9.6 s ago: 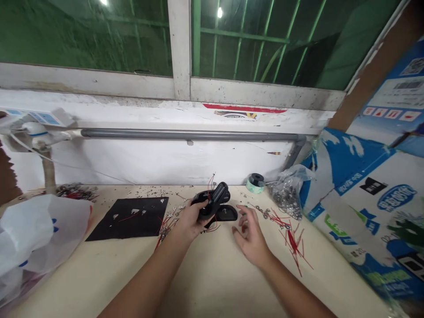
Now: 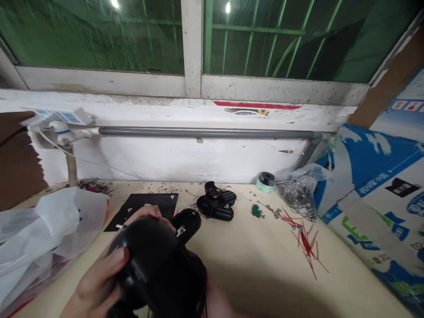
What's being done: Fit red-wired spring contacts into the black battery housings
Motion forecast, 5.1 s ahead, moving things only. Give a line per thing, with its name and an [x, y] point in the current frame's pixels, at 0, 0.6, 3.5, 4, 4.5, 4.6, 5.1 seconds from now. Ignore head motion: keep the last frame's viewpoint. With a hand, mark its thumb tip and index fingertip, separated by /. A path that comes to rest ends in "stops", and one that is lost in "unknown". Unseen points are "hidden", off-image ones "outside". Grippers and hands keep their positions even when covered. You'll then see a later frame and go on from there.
large bunch of black battery housings: [158, 265] [169, 228] [146, 208] stops
black battery housing: hidden hidden hidden hidden [163, 277] [163, 273] [218, 232]
left hand: [129, 239]/[151, 207] [142, 209]/[157, 195] unknown
right hand: [189, 250]/[165, 268] [193, 237]/[169, 261] [242, 221]/[239, 219] [241, 218]/[238, 217] [242, 218]/[239, 217] [242, 218]/[240, 217] [235, 244]/[220, 212]

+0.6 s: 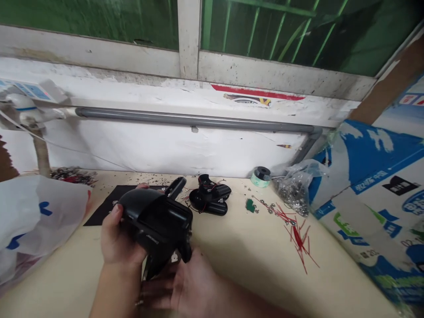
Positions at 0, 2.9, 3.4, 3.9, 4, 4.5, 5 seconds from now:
large bunch of black battery housings: [156, 225] [130, 203] stops
black battery housing: hidden hidden hidden [146, 280] [147, 276] [211, 230] [230, 227]
right hand: [184, 234]/[155, 261] [237, 217]/[233, 215] [236, 215]/[233, 213] [237, 214]/[234, 213] [237, 214]/[234, 213] [229, 244]/[214, 208] [237, 212]/[228, 208]

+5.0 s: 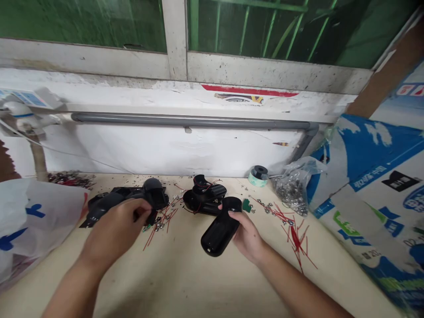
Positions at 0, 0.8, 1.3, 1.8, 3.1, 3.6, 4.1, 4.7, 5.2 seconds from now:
large bunch of black battery housings: [125, 200] [124, 205] [125, 210] [122, 208] stops
black battery housing: [221, 227] [221, 230] [220, 231] [219, 231] [234, 218] [235, 217] [234, 219] [232, 222] [231, 224]
black battery housing with wires: [156, 193] [153, 205] [159, 213] [165, 208] [165, 208] [169, 204] [159, 190] [168, 182] [175, 180]
bunch of red-wired spring contacts: [161, 221] [151, 238] [144, 251] stops
left hand: [151, 213]/[151, 213] [126, 212]/[118, 226] [133, 202]/[130, 212] [153, 185]/[153, 194] [185, 213]/[183, 220] [173, 224]/[177, 195] [155, 186]/[157, 185] [152, 174]/[151, 174] [169, 176]/[170, 178]
right hand: [229, 211]/[221, 207] [227, 214]/[220, 209] [225, 213]/[219, 209] [225, 214]/[218, 209] [239, 202]/[231, 199] [240, 202]/[233, 198] [238, 203]/[231, 199] [236, 205]/[228, 202] [236, 206]/[226, 204]

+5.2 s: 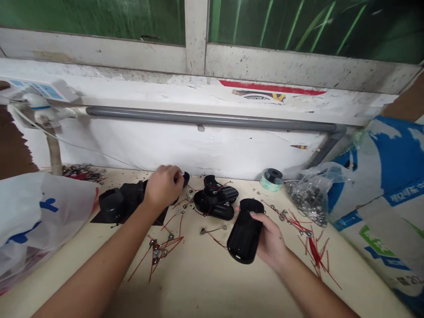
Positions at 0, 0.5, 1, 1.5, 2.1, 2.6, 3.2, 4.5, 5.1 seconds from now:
black battery housing: [245, 231] [245, 232] [249, 223] [243, 212] [247, 215] [247, 216] stops
black battery housing with wires: [184, 179] [172, 180] stops
black battery housing with wires: hidden [213, 206] [213, 206] [213, 206] [212, 210] [213, 210] [211, 215] [205, 213] [205, 215]
bunch of red-wired spring contacts: [158, 251] [167, 243] [173, 241] stops
left hand: [180, 175]/[181, 177] [151, 261]/[165, 233] [193, 189]/[192, 190] [209, 219]/[210, 218] [201, 214]/[203, 207] [205, 211]/[207, 206] [204, 219]/[211, 199] [207, 238]/[206, 236] [203, 230]/[212, 226]
right hand: [251, 212]/[239, 209] [251, 211]/[240, 208] [257, 208]/[251, 202] [244, 210]/[244, 200] [250, 207]/[249, 200] stops

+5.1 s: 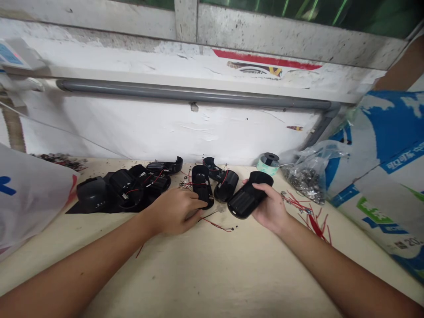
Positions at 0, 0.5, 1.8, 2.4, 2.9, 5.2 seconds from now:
black battery housing: [250, 195] [251, 195] [258, 190] [257, 193] [242, 210] [254, 226]
red-wired contact with small green board: [215, 222] [215, 222] [218, 206] [219, 210] [218, 196] [228, 205]
left hand: [201, 212]/[210, 208] [201, 219]/[218, 208] [209, 212]/[220, 202] [213, 217]/[221, 212] [208, 206]/[219, 203] [228, 207]/[236, 204]
right hand: [253, 184]/[249, 180] [253, 183]/[251, 179] [262, 180]/[257, 177] [259, 181]/[254, 179] [243, 197]/[238, 188] [232, 204]/[235, 236]

